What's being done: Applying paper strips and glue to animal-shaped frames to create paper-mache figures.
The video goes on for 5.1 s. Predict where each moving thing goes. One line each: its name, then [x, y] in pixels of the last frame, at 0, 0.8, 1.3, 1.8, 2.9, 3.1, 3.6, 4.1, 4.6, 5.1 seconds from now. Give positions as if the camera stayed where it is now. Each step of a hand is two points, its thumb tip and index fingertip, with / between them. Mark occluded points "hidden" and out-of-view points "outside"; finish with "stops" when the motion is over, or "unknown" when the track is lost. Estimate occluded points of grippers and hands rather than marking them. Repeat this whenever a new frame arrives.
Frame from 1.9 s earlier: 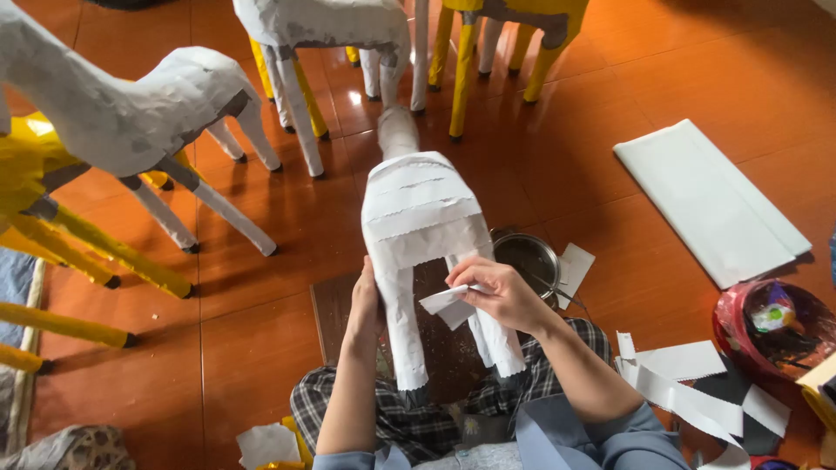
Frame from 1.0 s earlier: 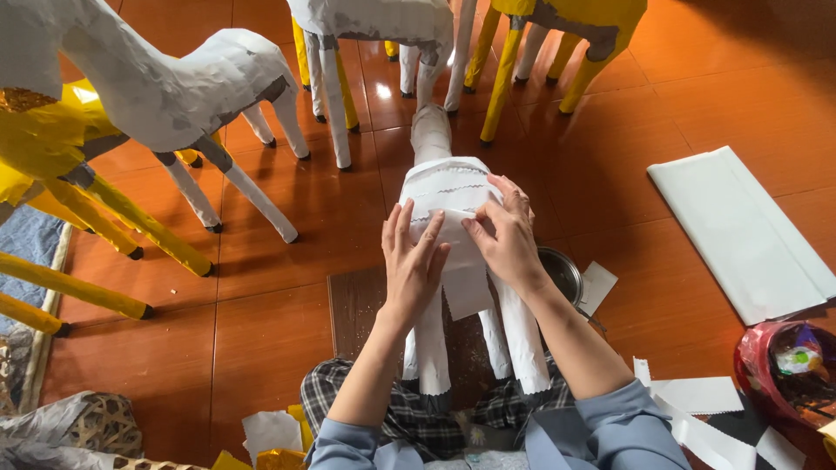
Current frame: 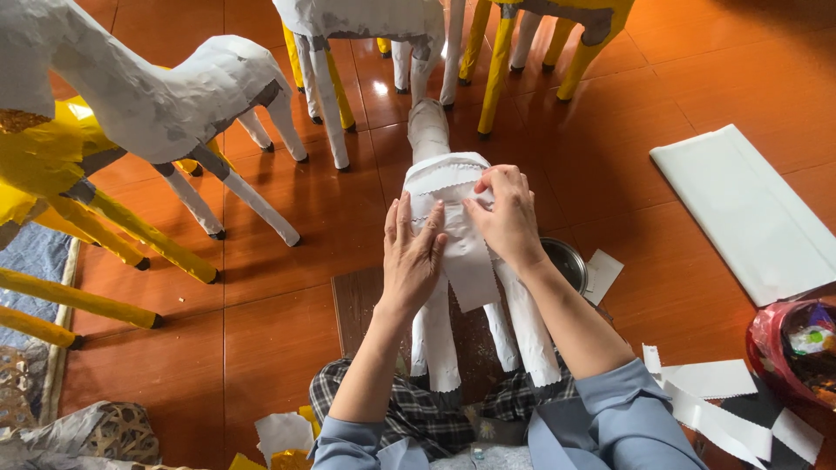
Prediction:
white paper-mache horse with grey belly: [451, 213] [459, 212] [462, 207] [461, 210] [445, 207] [447, 200] [392, 163] [375, 166] [362, 183] [357, 188]
wide white paper strip: [468, 258] [476, 263] [473, 259] [474, 268] [445, 233] [447, 227] [390, 180] [367, 180] hidden hidden
left hand: [446, 237]/[443, 205] [458, 245]/[424, 201] [466, 258]/[393, 214] [467, 265]/[396, 213] [440, 299]/[388, 261] [435, 316]/[433, 292] [375, 264]/[396, 269] [357, 262]/[386, 264] [322, 270]/[363, 274] [295, 281]/[333, 287]
right hand: [465, 205]/[477, 196] [501, 223]/[499, 194] [468, 308]/[471, 284] [473, 291]/[484, 276] [436, 253]/[438, 247] [440, 233]/[445, 225] [410, 191]/[416, 189] [396, 188]/[399, 184] [365, 185]/[361, 189] [331, 213]/[331, 210]

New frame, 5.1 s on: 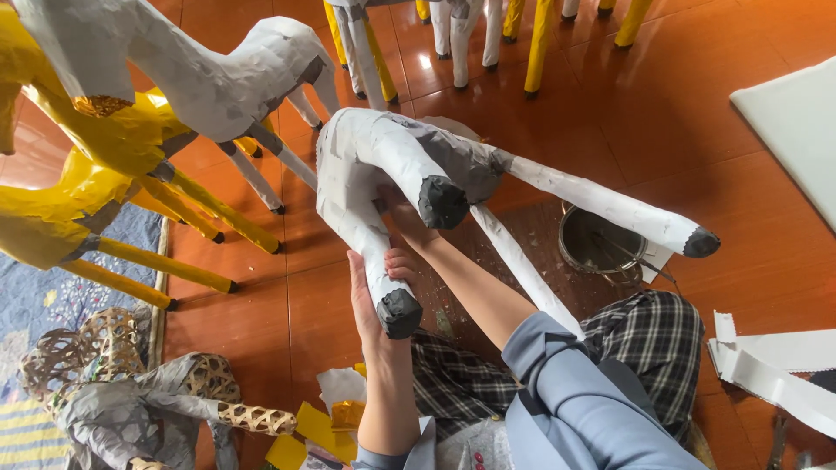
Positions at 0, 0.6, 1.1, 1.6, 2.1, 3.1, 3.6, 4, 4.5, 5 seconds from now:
white paper-mache horse with grey belly: [398, 163] [392, 170] [383, 174] [380, 184] [382, 185] [394, 176] [397, 174] [398, 175] [389, 173] [377, 175]
left hand: [343, 249]/[377, 254] [339, 254]/[373, 259] [335, 259]/[369, 262] [351, 269]/[385, 257] [348, 271]/[378, 275] [419, 276]/[427, 268] [426, 276]/[430, 269] [425, 275]/[429, 267] [410, 270]/[422, 268] [381, 262]/[413, 254]
right hand: [375, 190]/[375, 188] [381, 190]/[386, 184] [375, 202]/[375, 183] [362, 210]/[367, 191] [362, 214]/[359, 199] [412, 210]/[406, 204] [389, 208]/[395, 225] [418, 201]/[413, 227] [420, 192]/[415, 211] [415, 321]/[451, 245]

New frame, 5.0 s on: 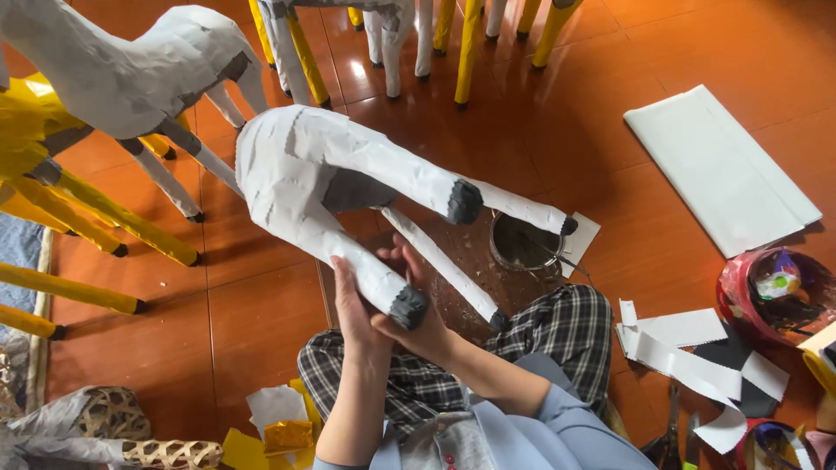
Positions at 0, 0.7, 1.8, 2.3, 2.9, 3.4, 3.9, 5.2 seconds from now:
white paper-mache horse with grey belly: [320, 170] [347, 243] [401, 251] [393, 244] [393, 254] stops
small white paper piece: [628, 313] [628, 313] [628, 313] [628, 313] [628, 313] [644, 317] [478, 309] [403, 301]
left hand: [327, 262]/[361, 252] [305, 363]/[319, 353] [407, 328]/[412, 317] [418, 330]/[411, 316] [490, 345]/[498, 325] [493, 353]/[501, 337] [480, 320]/[474, 309] [401, 303]/[396, 296]
right hand: [368, 322]/[404, 242] [447, 370]/[427, 361] [479, 334]/[450, 338] [441, 311]/[428, 297] [582, 311]/[583, 300] [624, 339]/[634, 326] [481, 322]/[493, 290] [518, 275]/[524, 271]

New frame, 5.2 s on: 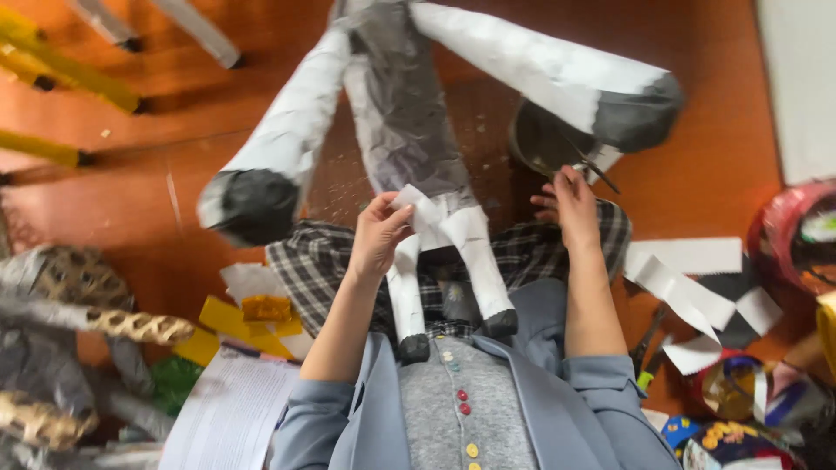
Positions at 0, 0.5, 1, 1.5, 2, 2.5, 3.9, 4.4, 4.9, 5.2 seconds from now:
small white paper piece: [415, 205] [452, 204] [503, 223] [560, 225] [566, 252] [563, 268] [388, 235] [414, 229] [408, 235] [400, 218]
black-handled scissors: [644, 346] [646, 349] [676, 363] [614, 333] [610, 336] [606, 341] [614, 316] stops
left hand: [413, 208]/[407, 197] [454, 206]/[445, 192] [497, 229]/[497, 209] [561, 231]/[553, 205] [572, 255]/[561, 230] [570, 280]/[573, 247] [386, 239]/[376, 221] [422, 247]/[420, 226] [400, 239]/[405, 229] [405, 242]/[394, 211]
right hand: [559, 178]/[566, 170] [653, 364]/[659, 358] [650, 373]/[681, 349] [563, 355]/[575, 302] [538, 345]/[563, 295] [535, 350]/[558, 321] [511, 177]/[527, 160] [428, 238]/[396, 226] [437, 236]/[408, 232] [409, 224]/[415, 226]

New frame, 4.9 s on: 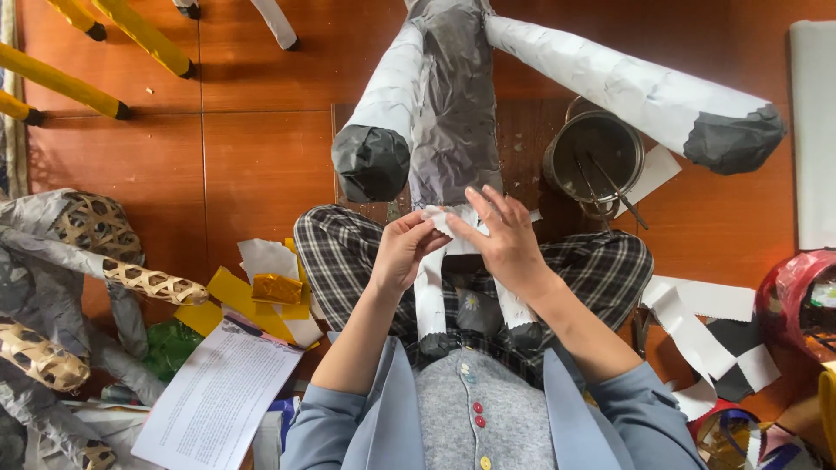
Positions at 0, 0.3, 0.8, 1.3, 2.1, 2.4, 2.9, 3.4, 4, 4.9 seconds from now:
small white paper piece: [441, 221] [438, 201] [443, 218] [443, 218] [444, 217] [442, 216] [443, 217] [444, 218] [444, 218] hidden
narrow white paper snippet: [534, 215] [534, 215] [534, 215] [534, 215] [534, 215] [534, 215] [534, 215] [530, 217] [524, 218] [511, 202]
left hand: [430, 224]/[436, 215] [439, 227]/[430, 195] [437, 224]/[429, 221] [439, 218]/[431, 221] [438, 216]/[426, 213] [439, 211]/[426, 210] [439, 213]/[424, 209] [430, 216]/[424, 209] [417, 192]/[416, 190] [491, 217]/[488, 194]
right hand: [474, 226]/[446, 216] [448, 209]/[454, 212] [454, 216]/[453, 213] [456, 223]/[455, 220] [457, 228]/[460, 226] [457, 228]/[461, 225] [459, 225]/[463, 225] [492, 189]/[491, 188] [533, 210]/[535, 207] [522, 207]/[525, 199]

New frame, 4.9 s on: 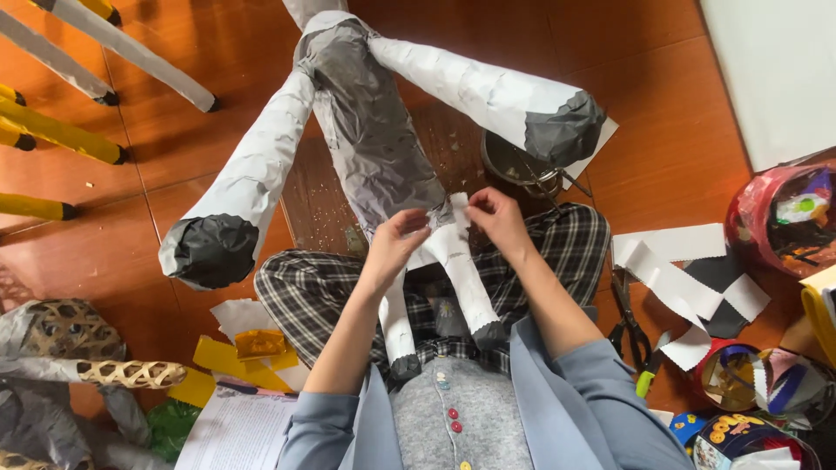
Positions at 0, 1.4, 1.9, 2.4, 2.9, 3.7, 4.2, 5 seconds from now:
narrow white paper snippet: [458, 208] [407, 207] [397, 204] [446, 158] [402, 207] [407, 211] [409, 208] [443, 215]
left hand: [432, 232]/[426, 210] [411, 225]/[412, 201] [399, 212]/[396, 197] [411, 219]/[406, 199] [395, 210]/[390, 197] [407, 222]/[413, 214] [400, 209]/[403, 192] [409, 221]/[404, 205]
right hand: [466, 211]/[467, 203] [446, 239]/[410, 211] [451, 243]/[409, 221] [472, 199]/[454, 160] [478, 185]/[486, 156] [438, 231]/[400, 204] [428, 248]/[400, 232] [455, 209]/[459, 209]

